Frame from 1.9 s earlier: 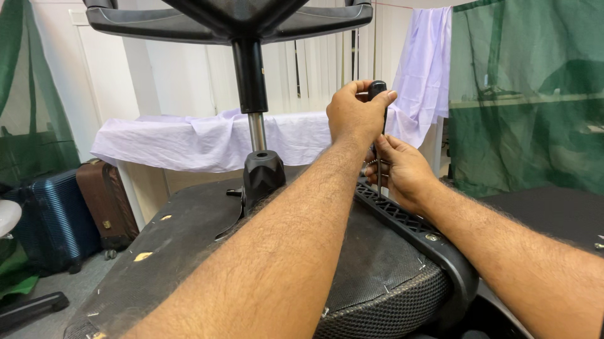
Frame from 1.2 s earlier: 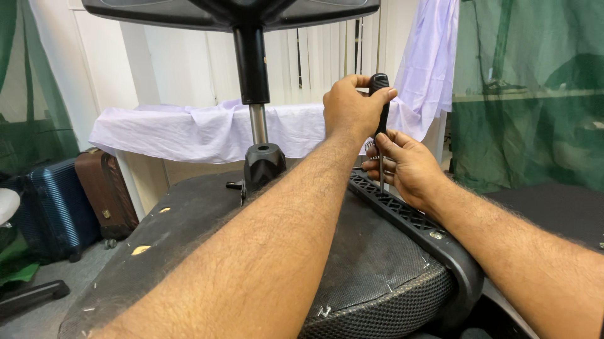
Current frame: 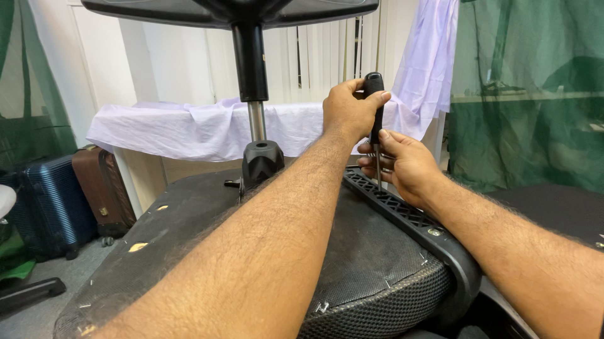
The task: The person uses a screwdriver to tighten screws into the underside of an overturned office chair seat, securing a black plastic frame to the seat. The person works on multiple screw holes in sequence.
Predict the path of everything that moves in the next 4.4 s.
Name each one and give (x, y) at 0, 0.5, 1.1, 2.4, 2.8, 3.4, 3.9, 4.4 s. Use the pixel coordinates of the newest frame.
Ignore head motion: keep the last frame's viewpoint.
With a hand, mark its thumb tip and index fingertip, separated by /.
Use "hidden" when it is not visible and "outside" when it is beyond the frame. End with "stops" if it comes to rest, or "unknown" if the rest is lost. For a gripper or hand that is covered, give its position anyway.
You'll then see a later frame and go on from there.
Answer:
left hand: (386, 96)/(371, 89) (381, 92)/(381, 85) (394, 94)/(372, 77) (376, 103)/(362, 76) (389, 97)/(373, 73) (389, 107)/(367, 71) (392, 103)/(380, 64) (392, 94)/(381, 61)
right hand: (385, 130)/(367, 138) (377, 136)/(379, 136) (380, 137)/(369, 137) (376, 135)/(364, 140) (381, 133)/(375, 133) (377, 136)/(366, 139) (382, 131)/(374, 137) (383, 131)/(373, 136)

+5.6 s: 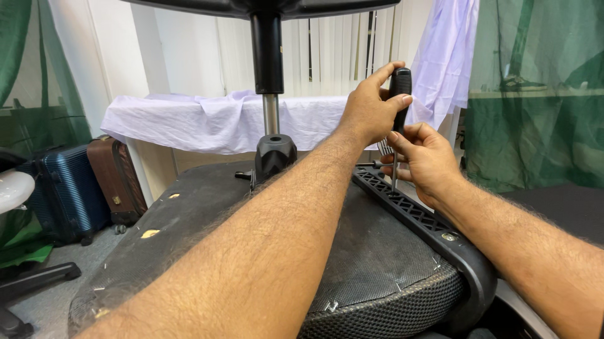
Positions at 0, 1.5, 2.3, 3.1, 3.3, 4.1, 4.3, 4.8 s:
left hand: (407, 97)/(400, 63) (400, 89)/(391, 54) (406, 99)/(387, 65) (407, 100)/(393, 60) (403, 91)/(384, 60) (404, 100)/(392, 69) (395, 96)/(381, 66) (403, 102)/(385, 66)
right hand: (392, 134)/(394, 135) (399, 129)/(379, 131) (396, 128)/(385, 131) (389, 135)/(394, 133) (405, 119)/(387, 128) (392, 131)/(396, 130) (396, 125)/(378, 124) (391, 131)/(376, 133)

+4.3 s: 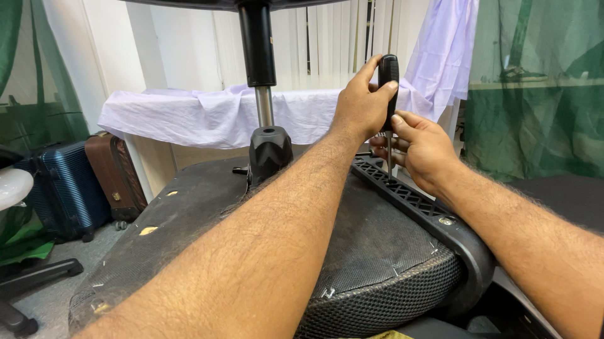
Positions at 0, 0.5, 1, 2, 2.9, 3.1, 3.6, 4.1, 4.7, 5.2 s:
black-handled screwdriver: (389, 114) (389, 116) (402, 114) (388, 116) (360, 163) (359, 168) (359, 181) (365, 182) (370, 174) (373, 171)
small silver screw: hidden hidden hidden hidden hidden (490, 204) (490, 204) (499, 210) (428, 182) (355, 153)
left hand: (394, 86)/(380, 56) (403, 92)/(384, 55) (415, 93)/(378, 53) (397, 88)/(384, 53) (369, 179)/(362, 160) (370, 181)/(363, 168) (370, 189)/(362, 180) (375, 190)/(368, 180) (378, 184)/(369, 169) (369, 184)/(370, 175)
right hand: (395, 115)/(377, 115) (390, 121)/(375, 124) (391, 121)/(390, 116) (385, 126)/(385, 125) (442, 203)/(440, 206) (473, 221)/(479, 223) (521, 210)/(527, 209) (507, 218)/(508, 216) (411, 106)/(408, 112) (363, 150)/(360, 151)

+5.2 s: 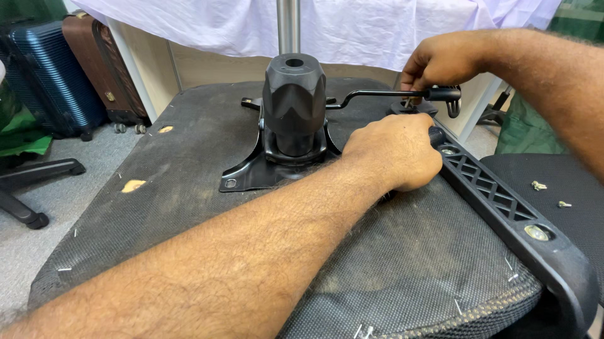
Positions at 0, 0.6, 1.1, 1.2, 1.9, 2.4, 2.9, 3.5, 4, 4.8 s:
black-handled screwdriver: (433, 137) (430, 136) (433, 108) (437, 105) (439, 128) (432, 130) (432, 130) (431, 130) (431, 130) hidden
left hand: (425, 157)/(424, 140) (420, 153)/(423, 127) (446, 115)/(426, 127) (448, 111)/(428, 125) (444, 136)/(425, 148) (439, 137)/(419, 145) (438, 138)/(420, 153) (440, 139)/(423, 145) (440, 139)/(420, 146) unknown
right hand: (414, 93)/(408, 94) (408, 103)/(405, 99) (410, 99)/(400, 99) (411, 97)/(403, 96) (381, 89)/(383, 87) (397, 99)/(395, 105) (407, 96)/(406, 95) (413, 100)/(411, 98) (411, 102)/(408, 100) (413, 100)/(411, 95)

